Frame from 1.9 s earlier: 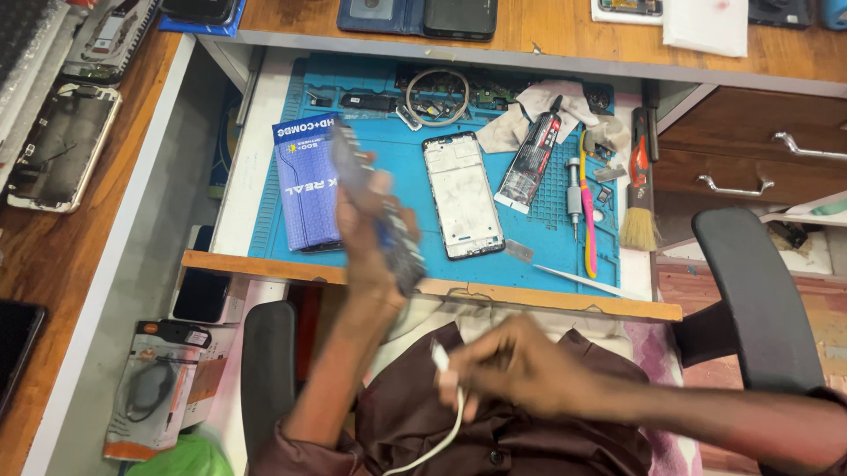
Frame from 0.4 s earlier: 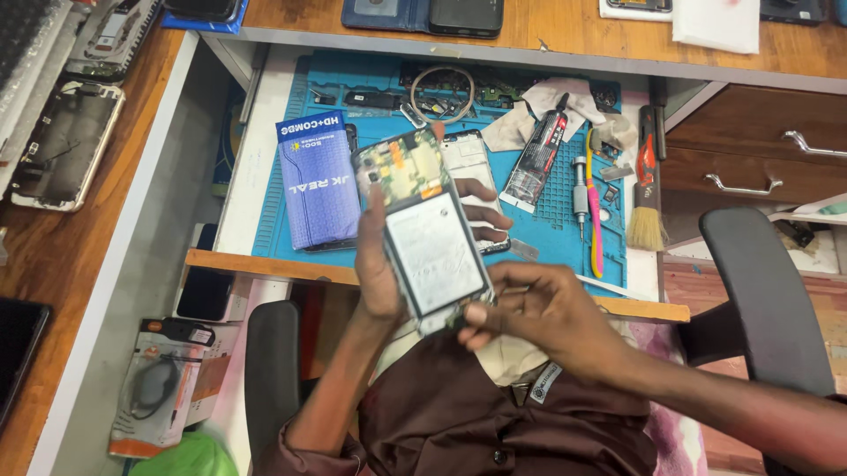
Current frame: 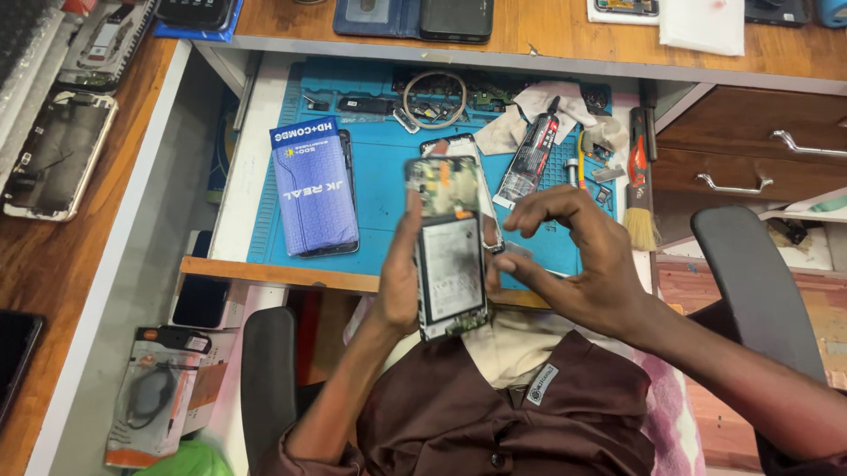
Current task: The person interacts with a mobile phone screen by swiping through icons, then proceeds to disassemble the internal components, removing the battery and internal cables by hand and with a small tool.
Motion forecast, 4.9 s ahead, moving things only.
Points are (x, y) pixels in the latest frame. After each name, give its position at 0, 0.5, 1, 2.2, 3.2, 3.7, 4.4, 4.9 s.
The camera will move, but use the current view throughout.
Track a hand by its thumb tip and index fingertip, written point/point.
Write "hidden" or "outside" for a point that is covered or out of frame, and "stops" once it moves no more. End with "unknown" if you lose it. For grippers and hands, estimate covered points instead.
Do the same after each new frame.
opened phone chassis with circuit board: (447, 246) (472, 265) (476, 271) (463, 257) (448, 251) (444, 259) (474, 276) (440, 252)
phone battery with white label: (451, 268) (474, 288) (474, 295) (464, 277) (456, 264) (454, 271) (478, 296) (447, 275)
left hand: (401, 199)/(440, 152) (453, 215)/(495, 181) (461, 222)/(499, 204) (420, 202)/(497, 221) (404, 196)/(417, 159) (414, 196)/(419, 161) (453, 222)/(476, 179) (374, 206)/(412, 156)
right hand: (504, 259)/(530, 222) (500, 248)/(517, 187) (510, 252)/(506, 165) (505, 236)/(508, 158) (471, 316)/(464, 279) (471, 324)/(465, 298) (495, 266)/(496, 228) (508, 261)/(502, 206)

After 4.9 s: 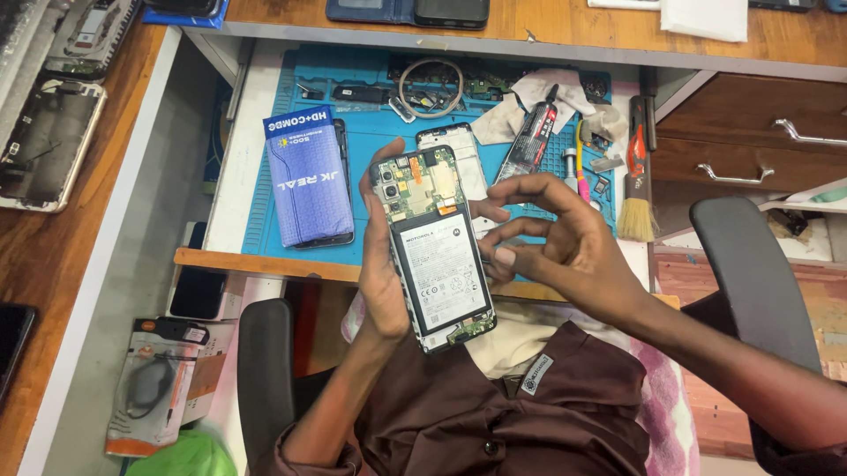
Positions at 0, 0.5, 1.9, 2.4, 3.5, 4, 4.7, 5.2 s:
opened phone chassis with circuit board: (433, 247) (398, 238) (414, 243) (418, 244) (420, 232) (394, 229) (403, 231) (389, 229)
phone battery with white label: (441, 271) (405, 258) (429, 266) (434, 266) (448, 277) (458, 262) (506, 219) (521, 198)
small flat metal pry tool: hidden (511, 244) (474, 245) (476, 250) (481, 234) (502, 211) (531, 179) (560, 157)
left hand: (363, 201)/(403, 148) (320, 192)/(355, 132) (341, 217)/(373, 155) (345, 227)/(373, 159) (379, 240)/(390, 164) (358, 211)/(364, 157) (352, 199)/(366, 149) (322, 197)/(356, 153)
right hand: (502, 256)/(497, 199) (511, 262)/(523, 231) (495, 261)/(491, 241) (496, 267)/(495, 246) (499, 265)/(490, 255) (482, 282)/(458, 256) (534, 186)/(525, 173) (567, 161)/(577, 146)

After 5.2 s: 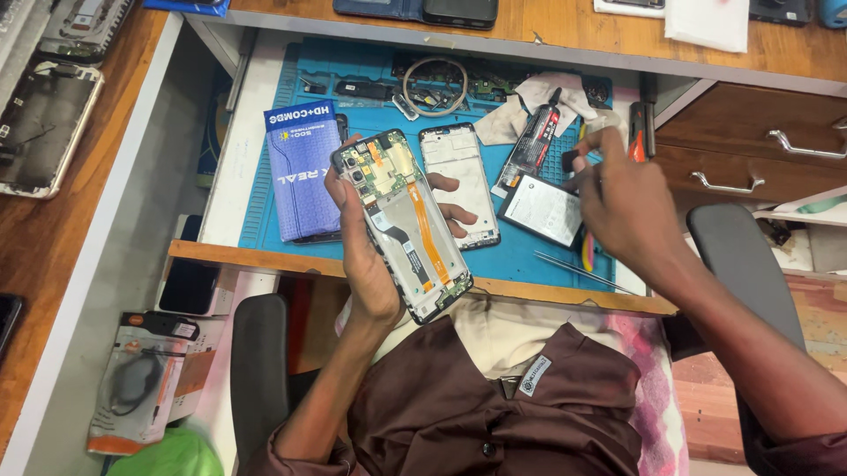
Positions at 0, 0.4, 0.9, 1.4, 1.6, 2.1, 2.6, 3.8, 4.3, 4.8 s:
opened phone chassis with circuit board: (402, 225) (406, 225) (435, 239) (496, 278) (498, 280) (495, 283) (490, 286) (491, 282) (447, 253) (425, 241)
small flat metal pry tool: (572, 161) (622, 131) hidden hidden hidden hidden hidden hidden hidden hidden
left hand: (337, 189)/(372, 147) (342, 188)/(391, 151) (368, 193)/(422, 149) (459, 226)/(475, 179) (459, 228)/(482, 181) (460, 236)/(492, 191) (461, 231)/(492, 189) (449, 223)/(475, 183) (397, 195)/(424, 161) (368, 186)/(395, 151)
right hand: (579, 166)/(589, 151) (630, 130)/(636, 122) (568, 160)/(571, 145) (499, 257)/(534, 223) (498, 261)/(529, 219) (501, 262)/(514, 210) (500, 267)/(499, 199) (491, 264)/(495, 240) (511, 279)/(497, 261) (516, 278)/(516, 264)

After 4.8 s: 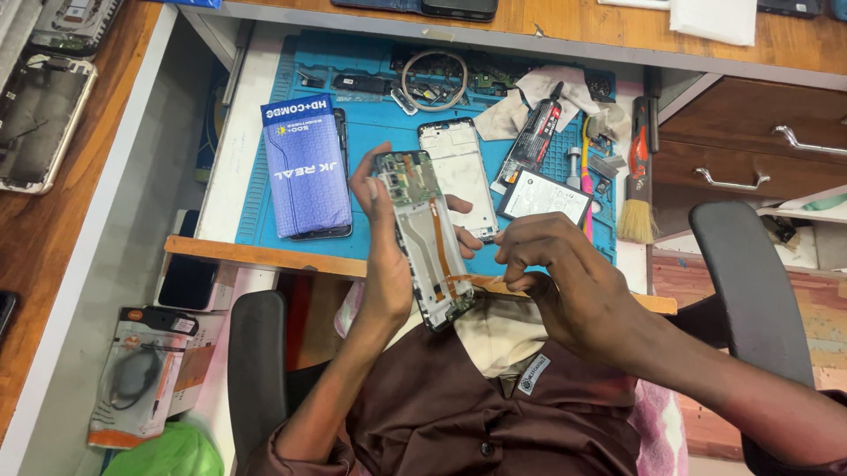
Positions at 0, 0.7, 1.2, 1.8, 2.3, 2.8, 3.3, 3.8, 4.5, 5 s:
opened phone chassis with circuit board: (423, 239) (411, 228) (409, 242) (432, 234) (465, 224) (617, 172) (666, 96) (600, 112) (574, 115) (553, 122)
replacement screen with green film and orange flex cable: hidden hidden hidden (378, 201) (405, 221) (426, 231) (337, 187) (309, 159) (310, 168) (291, 165)
left hand: (365, 184)/(393, 148) (348, 188)/(367, 143) (347, 249)/(356, 184) (371, 253)/(366, 184) (373, 248)/(358, 176) (379, 201)/(395, 151) (279, 134)/(346, 121) (299, 129)/(258, 95) (321, 262)/(318, 206) (272, 210)/(273, 202)
right hand: (515, 277)/(515, 264) (499, 285)/(513, 203) (452, 353)/(470, 239) (461, 340)/(481, 232) (481, 339)/(499, 223) (536, 337)/(547, 204) (576, 249)/(597, 142) (543, 254)/(554, 170) (534, 252)/(541, 172) (526, 255)/(533, 171)

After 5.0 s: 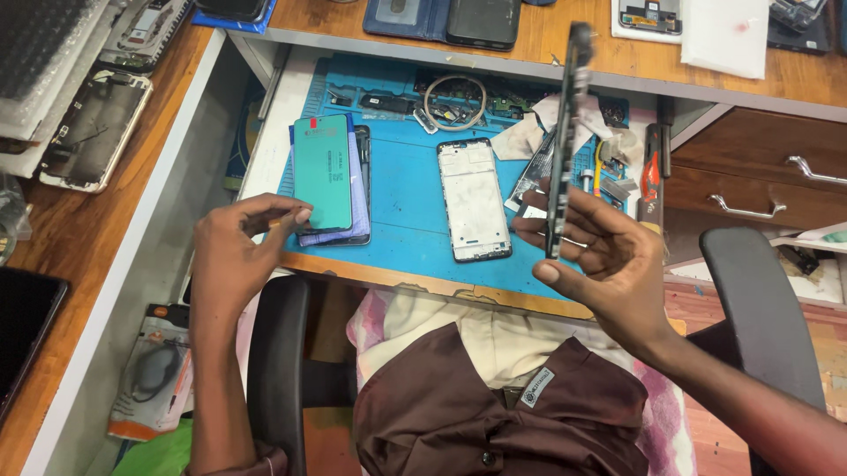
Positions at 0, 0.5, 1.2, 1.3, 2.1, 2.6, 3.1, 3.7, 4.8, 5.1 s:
opened phone chassis with circuit board: (568, 143) (515, 168) stops
replacement screen with green film and orange flex cable: (323, 173) (324, 174) (324, 171) (331, 171) (468, 246) stops
blue JK REAL screen package: (355, 185) (355, 185) (357, 178) (364, 178) (500, 245) (497, 248) (482, 247) stops
left hand: (303, 213)/(304, 206) (318, 231)/(304, 206) (315, 196)/(281, 173) (325, 200)/(288, 166) (456, 284)/(431, 225) (451, 315)/(414, 260) (453, 333)/(438, 328) (481, 352)/(476, 349) (469, 349)/(479, 342) (467, 347)/(475, 338)
right hand: (538, 265)/(548, 187) (522, 252)/(568, 189) (511, 226)/(564, 200) (469, 214)/(500, 173) (502, 272)/(511, 277) (507, 289)/(509, 237) (500, 327)/(485, 301) (492, 339)/(475, 314) (494, 340)/(424, 301) (505, 337)/(415, 296)

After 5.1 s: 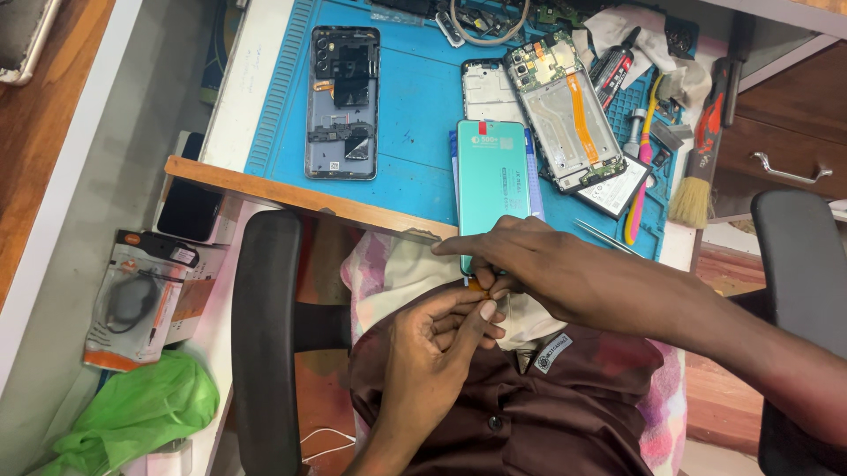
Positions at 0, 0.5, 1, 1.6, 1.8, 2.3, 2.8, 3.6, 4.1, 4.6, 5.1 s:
left hand: (489, 306)/(496, 296) (487, 308)/(497, 297) (486, 310)/(497, 299) (489, 311)/(498, 303) (490, 311)/(499, 301) (490, 312)/(499, 302) (486, 314)/(495, 304) (478, 307)/(493, 302) (474, 300)/(487, 304) (458, 221)/(448, 223) (499, 219)/(492, 173)
right hand: (532, 298)/(437, 247) (532, 296)/(434, 249) (530, 303)/(432, 231) (547, 305)/(427, 244) (551, 299)/(431, 243) (538, 301)/(494, 285) (613, 258)/(597, 238) (802, 117)/(821, 91) (596, 259)/(599, 205) (503, 291)/(497, 271) (517, 293)/(505, 279)

